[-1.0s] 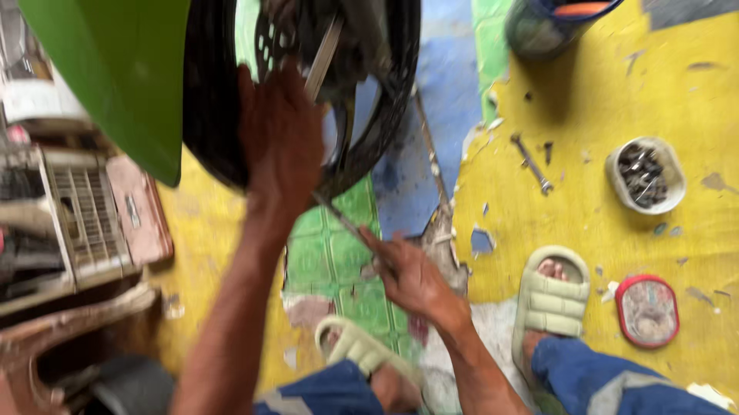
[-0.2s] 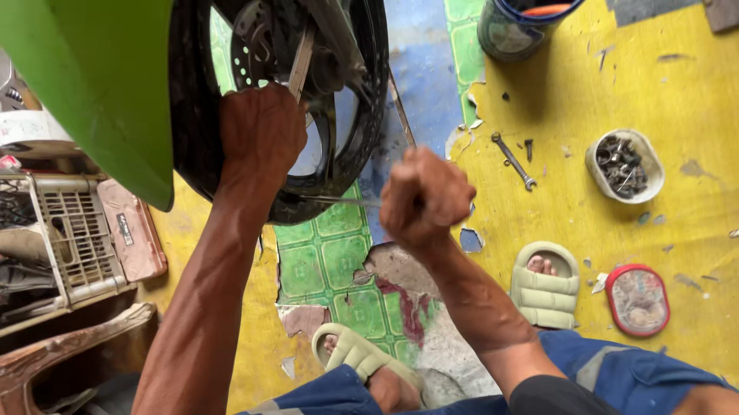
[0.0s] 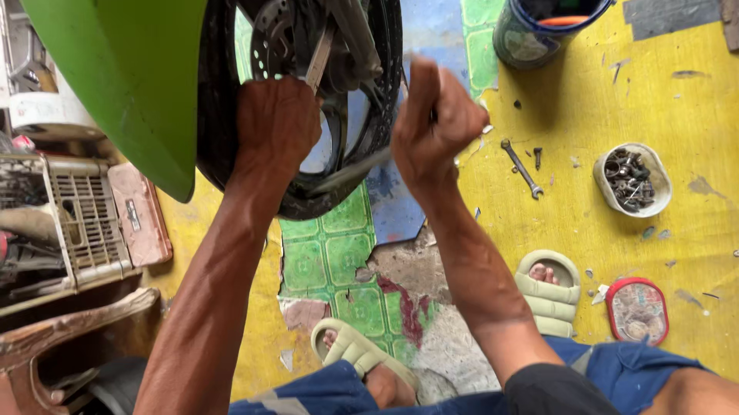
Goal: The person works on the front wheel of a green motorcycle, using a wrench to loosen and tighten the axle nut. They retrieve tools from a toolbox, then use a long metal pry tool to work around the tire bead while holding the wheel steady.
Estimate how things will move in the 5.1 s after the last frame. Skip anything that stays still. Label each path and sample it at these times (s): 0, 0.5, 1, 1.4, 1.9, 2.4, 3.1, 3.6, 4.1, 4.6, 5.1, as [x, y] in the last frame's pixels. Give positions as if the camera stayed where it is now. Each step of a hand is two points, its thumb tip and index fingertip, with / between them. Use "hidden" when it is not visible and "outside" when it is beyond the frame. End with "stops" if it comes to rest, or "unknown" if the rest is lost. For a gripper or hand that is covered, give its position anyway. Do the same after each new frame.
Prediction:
slim steel tire lever: [375, 161] [351, 137] [353, 148] [340, 163] [339, 164] [335, 168] [340, 159] [333, 171] [350, 158] [351, 242] [336, 247]
wide flat metal pry bar: [315, 69] [311, 78] [307, 76] [306, 78] [305, 77] [307, 64] [300, 76] stops
black motorcycle wheel with tire: [303, 71] [301, 67] [302, 62] [301, 62] [303, 55] [307, 38] [310, 54] [309, 61] [312, 61] [312, 69] [315, 71]
left hand: [318, 101]/[297, 114] [315, 104]/[285, 107] [313, 94]/[284, 106] [315, 96]/[290, 106] [313, 85]/[285, 90] [331, 97]/[306, 65] [269, 201]/[254, 140] [268, 194]/[248, 137] [262, 188]/[245, 130] [269, 188]/[250, 132] [279, 189]/[255, 134]
right hand: [424, 73]/[421, 102] [423, 23]/[402, 47] [379, 95]/[378, 114] [349, 119]/[351, 127] [355, 116]/[354, 143] [359, 123]/[356, 148] [366, 106]/[365, 135] [345, 136]/[350, 164] [365, 153]/[359, 186] [367, 252]/[359, 234] [346, 270]/[343, 263]

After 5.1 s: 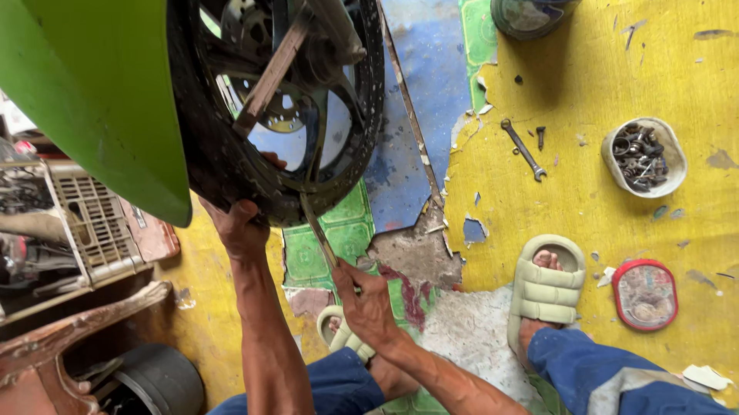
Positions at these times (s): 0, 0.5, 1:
left hand: [254, 202]/[229, 142] [254, 208]/[229, 146] [266, 204]/[223, 169]

